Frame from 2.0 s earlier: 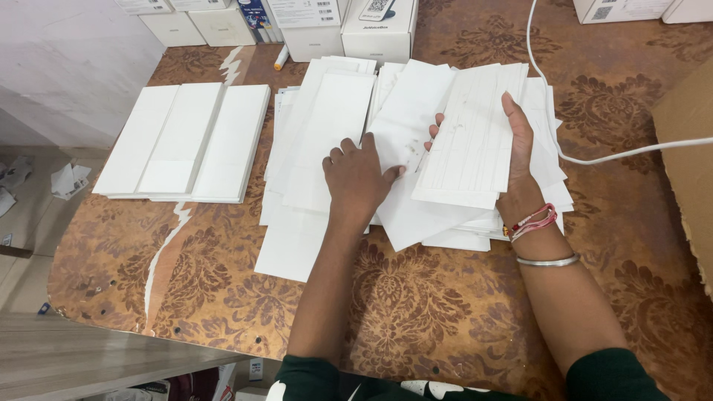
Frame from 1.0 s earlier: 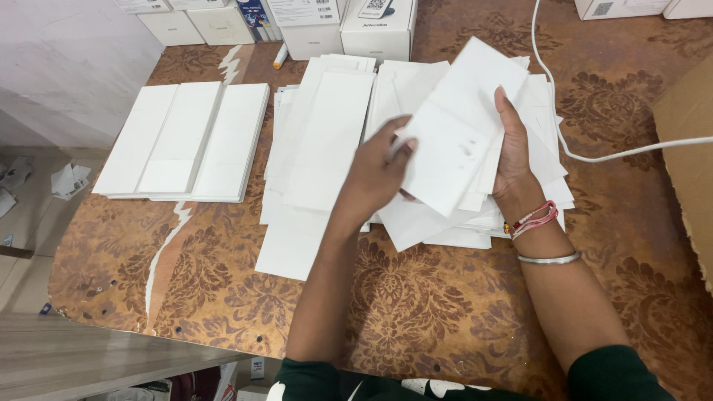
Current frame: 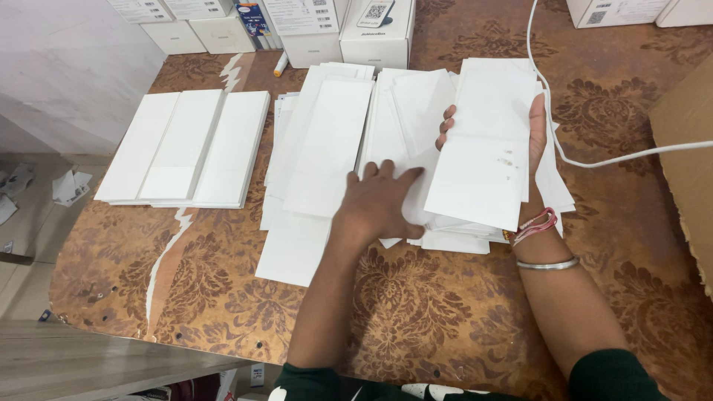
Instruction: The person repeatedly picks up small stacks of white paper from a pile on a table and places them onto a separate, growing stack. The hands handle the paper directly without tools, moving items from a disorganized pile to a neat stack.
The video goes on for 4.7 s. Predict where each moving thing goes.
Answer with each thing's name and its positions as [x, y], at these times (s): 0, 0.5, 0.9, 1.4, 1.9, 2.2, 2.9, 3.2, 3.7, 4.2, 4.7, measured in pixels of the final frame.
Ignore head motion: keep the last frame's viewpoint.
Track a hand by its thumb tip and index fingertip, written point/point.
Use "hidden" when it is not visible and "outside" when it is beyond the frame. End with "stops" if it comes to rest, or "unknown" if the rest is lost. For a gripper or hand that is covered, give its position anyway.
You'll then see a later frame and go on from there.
stack of white paper slips: [485, 145] [466, 147] [481, 125] [469, 131] [475, 140] [493, 145] [498, 138] [475, 145] [365, 131] [243, 132] [224, 126]
white paper slip: [414, 134] [399, 128] [457, 135] [453, 133] hidden hidden hidden hidden hidden hidden hidden
white paper slip: hidden hidden hidden hidden [412, 117] [412, 117] [422, 129] [397, 138] [270, 170] hidden hidden
left hand: [413, 242]/[414, 172] [406, 170]/[358, 127] [472, 250]/[473, 168] [493, 210]/[514, 181] [491, 243]/[508, 214] [457, 165]/[455, 132] [485, 229]/[471, 174] [411, 220]/[426, 188] [269, 188]/[259, 142] [197, 199]/[177, 170] [241, 182]/[233, 158]
right hand: [545, 96]/[464, 83] [513, 98]/[448, 94] [500, 101]/[457, 100] [487, 117]/[459, 111] [510, 105]/[449, 105] [557, 101]/[473, 90] [554, 89]/[471, 80] [529, 96]/[447, 93] [401, 73]/[329, 80] [253, 75]/[228, 92] [233, 83]/[216, 107]

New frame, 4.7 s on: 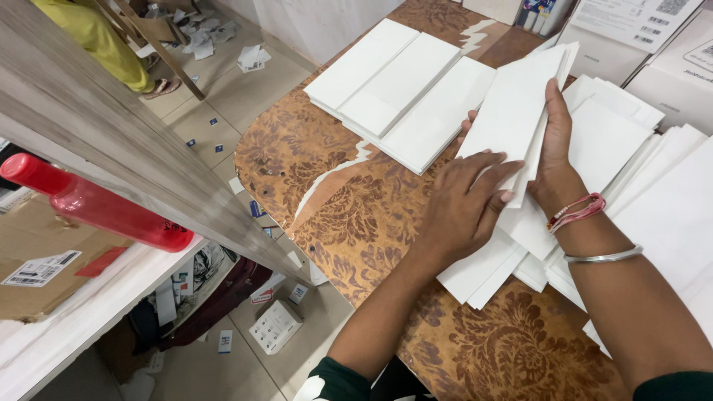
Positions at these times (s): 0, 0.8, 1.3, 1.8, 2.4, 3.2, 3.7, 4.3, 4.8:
stack of white paper slips: [515, 120] [523, 119] [532, 120] [653, 149] outside outside outside outside outside
white paper slip: hidden hidden hidden hidden [657, 217] [652, 208] outside hidden hidden
left hand: [507, 191]/[517, 163] [527, 222]/[538, 190] [531, 219]/[544, 186] [544, 248]/[542, 192] [583, 293]/[548, 207] [560, 253]/[519, 180] [543, 191]/[559, 182] [706, 343]/[635, 236] outside/[709, 201]
right hand: [556, 82]/[493, 90] [568, 83]/[499, 88] [579, 85]/[509, 87] outside/[655, 94] outside outside outside outside outside

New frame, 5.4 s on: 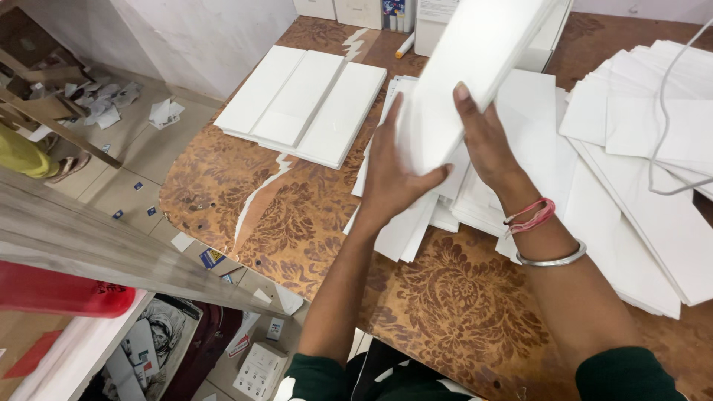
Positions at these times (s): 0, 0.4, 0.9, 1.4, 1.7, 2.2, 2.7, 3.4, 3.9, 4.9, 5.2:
stack of white paper slips: [468, 69] [350, 100] [339, 104] stops
stack of white paper slips: hidden hidden hidden outside outside outside outside outside [708, 180] [708, 178] outside
thin bunch of white paper slips: hidden hidden hidden hidden hidden hidden hidden [606, 120] [624, 119] [620, 109] [680, 124]
left hand: [447, 174]/[395, 95] [361, 145]/[314, 100] [355, 144]/[317, 104] [516, 140]/[512, 85] [653, 167]/[673, 107] [653, 173]/[665, 92] [604, 183]/[580, 113] [670, 216]/[617, 159] [564, 174]/[540, 117] [588, 158]/[557, 110] [641, 183]/[598, 132]
right hand: [457, 93]/[442, 78] [412, 148]/[417, 122] [410, 147]/[416, 121] [562, 130]/[549, 117] outside outside outside/[709, 156] outside/[658, 136] outside/[665, 136] outside/[671, 137] outside/[685, 127]

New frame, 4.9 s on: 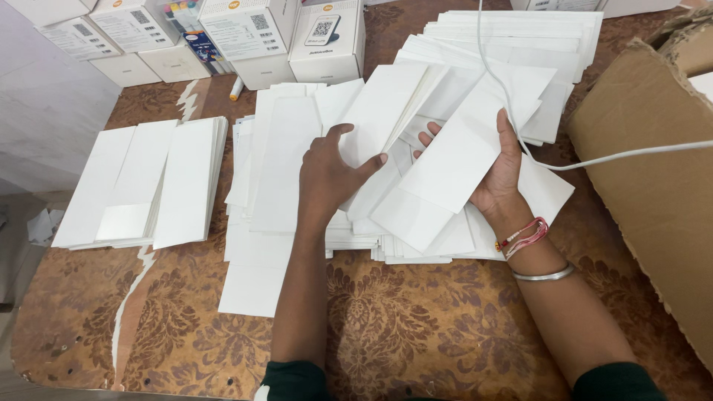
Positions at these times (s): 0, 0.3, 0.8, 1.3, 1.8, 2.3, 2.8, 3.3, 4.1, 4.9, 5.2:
stack of white paper slips: [462, 156] [469, 158] [466, 171] [462, 174] [466, 175] [463, 159] [389, 199] [393, 256] [366, 249] [329, 191] [345, 154]
thin bunch of white paper slips: [381, 120] [419, 122] hidden hidden hidden hidden hidden hidden hidden hidden hidden
thin bunch of white paper slips: hidden hidden [399, 130] [393, 132] [442, 146] hidden hidden hidden hidden hidden hidden
white cable: [551, 168] [551, 168] [551, 168] [551, 168] [551, 168] [551, 168] [551, 168] [461, 102] [396, 68] [602, 145] [602, 145]
left hand: [386, 165]/[349, 129] [424, 176]/[384, 139] [410, 187]/[375, 145] [393, 196]/[366, 142] [438, 199]/[407, 147] [467, 233]/[438, 156] [407, 197]/[372, 145] [450, 129]/[438, 125] [372, 106]/[321, 52] [375, 109]/outside [423, 144]/outside
right hand: [505, 114]/[447, 116] [510, 108]/[452, 106] [528, 114]/[457, 110] [525, 114]/[459, 112] [521, 105]/[469, 99] [500, 108]/[441, 106] [392, 135]/[369, 136] [395, 175]/[378, 173] [348, 195]/[328, 193] [338, 153]/[323, 104] [347, 161]/[344, 144]

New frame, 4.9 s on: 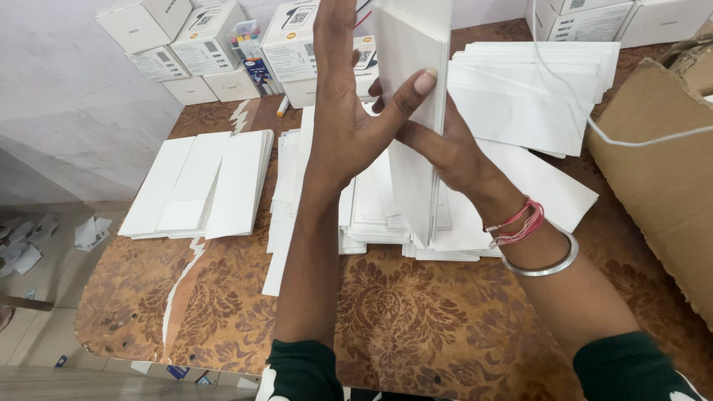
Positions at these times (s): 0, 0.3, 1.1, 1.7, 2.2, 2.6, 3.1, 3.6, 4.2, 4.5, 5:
stack of white paper slips: [412, 123] [423, 107] [460, 126] [513, 142] [521, 137] [516, 142] [494, 151] [493, 153] [509, 147] [491, 158] [490, 156]
thin bunch of white paper slips: [515, 117] [515, 117] [515, 117] [491, 83] [499, 85] [476, 95] [433, 117] [426, 117] [500, 136] hidden hidden
left hand: [436, 83]/outside [471, 115]/outside [447, 63]/[426, 19] [463, 139]/[471, 83] [490, 114]/[521, 81] [478, 137]/[476, 84] [423, 163]/[394, 111] [409, 158]/[379, 119] [500, 185]/[458, 146] [435, 158]/[408, 122] [411, 170]/[374, 139]
right hand: [398, 127]/[387, 91] [397, 144]/[394, 133] [457, 138]/[422, 133] [543, 115]/[491, 111] [557, 111]/[505, 102] [552, 116]/[499, 108] [516, 127]/[470, 126] [516, 130]/[474, 126] [545, 119]/[483, 116] [530, 122]/[485, 122] [530, 115]/[476, 119]

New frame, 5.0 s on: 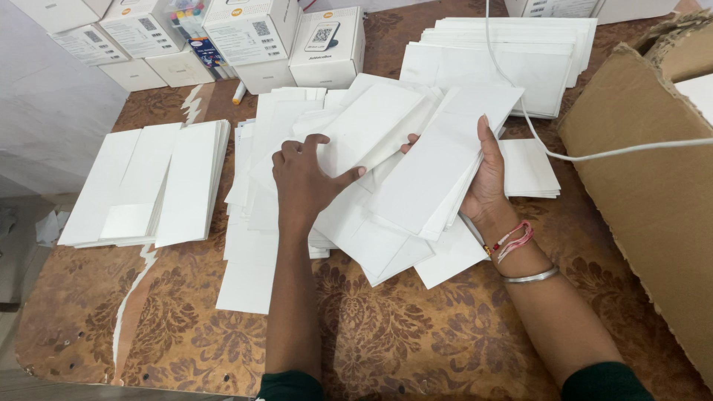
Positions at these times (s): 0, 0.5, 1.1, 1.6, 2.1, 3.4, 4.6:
stack of white paper slips: [448, 159] [450, 165] [444, 163] [443, 162] [445, 163] [427, 66] [376, 105]
thin bunch of white paper slips: [370, 128] [422, 145] hidden hidden hidden hidden hidden
thin bunch of white paper slips: hidden [347, 134] [367, 133] [359, 125] [359, 116] hidden hidden
left hand: [365, 175]/[323, 142] [426, 187]/[384, 152] [367, 190]/[336, 144] [363, 174]/[331, 134] [357, 171]/[329, 129] [430, 195]/[364, 95] [445, 188]/[369, 94]
right hand: [486, 117]/[433, 116] [476, 116]/[439, 110] [481, 118]/[423, 122] [480, 115]/[419, 122] [482, 120]/[425, 123] [394, 124]/[393, 91] [358, 171]/outside

